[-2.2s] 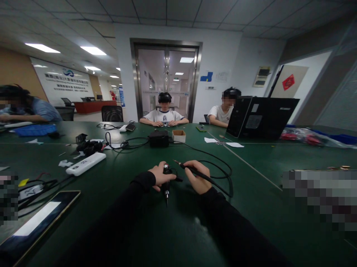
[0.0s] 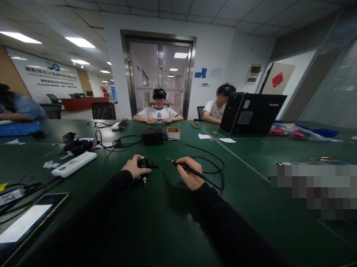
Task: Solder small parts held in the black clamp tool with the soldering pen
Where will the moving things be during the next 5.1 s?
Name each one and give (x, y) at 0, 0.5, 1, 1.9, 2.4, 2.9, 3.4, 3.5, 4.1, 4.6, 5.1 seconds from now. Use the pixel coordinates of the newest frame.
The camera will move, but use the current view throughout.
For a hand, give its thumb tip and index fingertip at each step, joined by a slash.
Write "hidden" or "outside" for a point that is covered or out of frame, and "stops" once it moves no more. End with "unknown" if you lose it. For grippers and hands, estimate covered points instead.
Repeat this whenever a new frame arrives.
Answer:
black clamp tool with metal tip: (143, 167) (161, 175) stops
black corded soldering pen: (190, 170) (190, 169) (189, 170) (183, 173) stops
left hand: (151, 170)/(141, 158) (160, 161)/(154, 159) (159, 158)/(159, 160) (160, 158)/(159, 155) stops
right hand: (180, 165)/(176, 164) (180, 165)/(176, 164) (179, 166)/(175, 165) (173, 168)/(168, 166) (173, 168)/(169, 166) stops

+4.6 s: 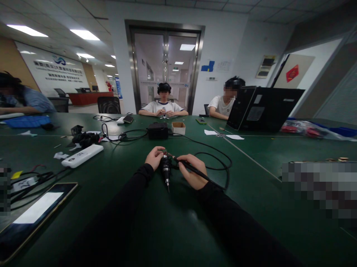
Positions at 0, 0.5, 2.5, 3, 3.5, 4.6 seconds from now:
black clamp tool with metal tip: (167, 168) (167, 167) (101, 154) (117, 157) (135, 161) (166, 171)
left hand: (164, 154)/(165, 150) (165, 154)/(165, 150) (108, 155)/(96, 148) unknown

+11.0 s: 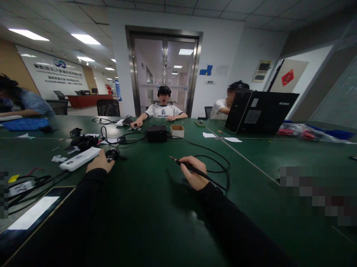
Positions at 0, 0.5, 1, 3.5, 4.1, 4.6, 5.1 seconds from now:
black clamp tool with metal tip: (112, 156) (118, 158) (125, 159) (166, 174) (166, 174) (167, 172) (167, 171)

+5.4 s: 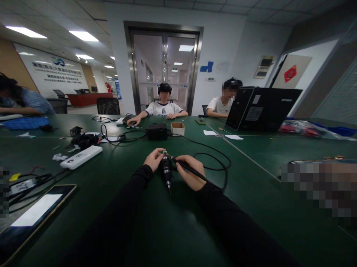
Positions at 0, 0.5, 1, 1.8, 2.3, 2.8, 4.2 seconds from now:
left hand: (164, 155)/(165, 151) (163, 155)/(165, 151) (164, 155)/(165, 151) (163, 155)/(165, 151) (163, 155)/(165, 152) (163, 155)/(165, 152) (168, 174)/(163, 155)

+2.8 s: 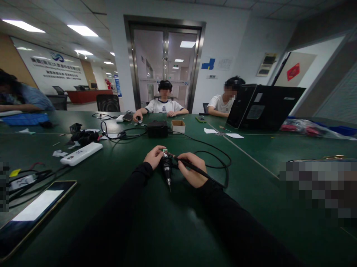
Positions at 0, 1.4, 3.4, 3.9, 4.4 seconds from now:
black clamp tool with metal tip: (167, 168) (167, 164) (117, 153) (151, 162) (166, 168)
left hand: (163, 153)/(166, 149) (169, 172)/(164, 153) (122, 158)/(109, 147) (158, 172)/(146, 151) (174, 178)/(160, 154)

